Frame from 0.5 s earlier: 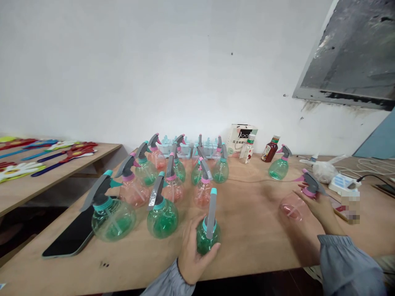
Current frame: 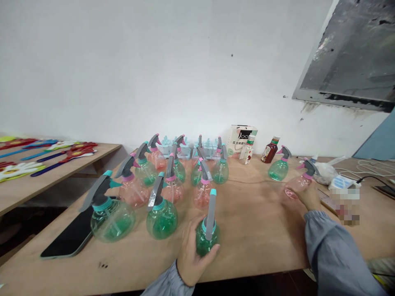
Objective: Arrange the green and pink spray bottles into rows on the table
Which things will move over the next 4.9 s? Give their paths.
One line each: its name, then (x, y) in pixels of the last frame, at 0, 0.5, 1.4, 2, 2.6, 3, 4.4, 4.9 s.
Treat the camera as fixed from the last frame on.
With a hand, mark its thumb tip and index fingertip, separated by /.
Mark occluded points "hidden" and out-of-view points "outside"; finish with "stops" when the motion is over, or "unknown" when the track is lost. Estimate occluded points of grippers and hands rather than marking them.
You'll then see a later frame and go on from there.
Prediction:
pink spray bottle: (297, 190) (297, 177) stops
green spray bottle: (220, 169) (220, 169) (220, 175) (246, 209) (247, 209) (246, 206) (324, 204) (316, 192)

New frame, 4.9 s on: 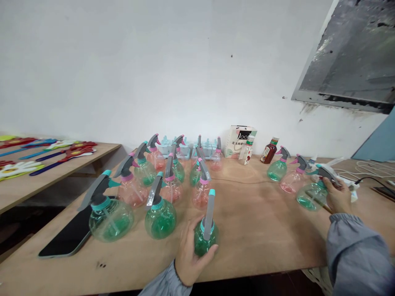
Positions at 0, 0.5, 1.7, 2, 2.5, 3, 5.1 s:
pink spray bottle: (216, 156) (216, 156) (247, 203) (244, 206) (241, 207) (239, 207) (346, 215)
green spray bottle: (206, 233) (206, 233) (205, 234) (205, 233) (206, 233) (205, 234) (226, 234)
left hand: (211, 240)/(203, 217) (211, 241)/(203, 217) (211, 241)/(204, 217) (211, 241)/(203, 217) (212, 241)/(203, 218) (212, 242)/(203, 218) (227, 247)/(216, 217)
right hand: (322, 173)/(328, 177) (321, 167)/(325, 168) (250, 174)/(238, 172) (256, 172)/(240, 171) unknown

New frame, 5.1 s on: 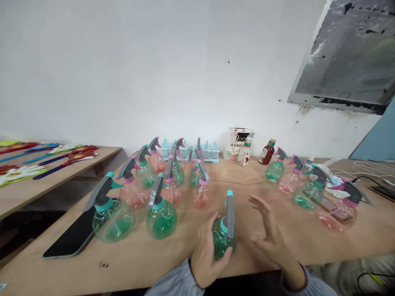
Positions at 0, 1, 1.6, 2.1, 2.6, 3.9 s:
green spray bottle: (225, 234) (237, 203) (237, 204) (236, 204) (256, 187) (260, 167)
left hand: (226, 247)/(215, 217) (210, 198)/(209, 180) (210, 202)/(210, 186) (210, 203)/(210, 186) (209, 204)/(210, 187) (212, 211)/(217, 191)
right hand: (251, 236)/(258, 201) (243, 174)/(234, 170) unknown

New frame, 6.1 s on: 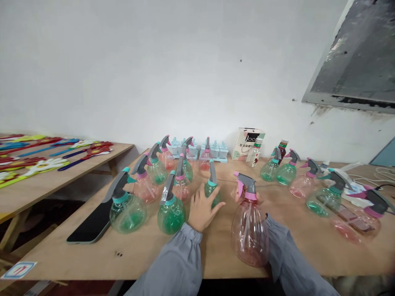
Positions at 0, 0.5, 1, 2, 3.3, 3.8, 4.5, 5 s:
pink spray bottle: hidden hidden (281, 196) (282, 178) stops
green spray bottle: (212, 190) (210, 189) (212, 192) (212, 191) (233, 206) (234, 213) (233, 206) (281, 203)
left hand: (221, 202)/(217, 186) (221, 202)/(217, 186) (221, 202)/(218, 186) (222, 204)/(219, 186) (181, 212)/(157, 196) (180, 213)/(162, 196) stops

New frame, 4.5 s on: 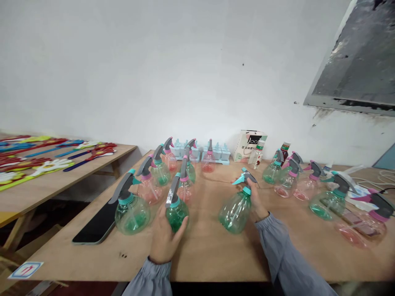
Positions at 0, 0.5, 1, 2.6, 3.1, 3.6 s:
green spray bottle: (238, 208) (285, 206) hidden (307, 200) stops
pink spray bottle: (209, 160) (209, 160) (209, 160) hidden (236, 210) hidden
right hand: (245, 176)/(239, 179) (295, 187)/(298, 187) unknown

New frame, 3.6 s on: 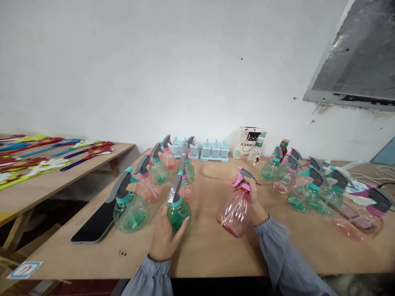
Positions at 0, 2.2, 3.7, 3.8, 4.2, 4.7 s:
green spray bottle with label: (178, 211) (204, 219) (226, 202) (227, 201) (227, 201) (235, 197)
left hand: (185, 216)/(170, 197) (202, 227)/(197, 204) (195, 186)/(187, 173) (196, 186)/(187, 174) stops

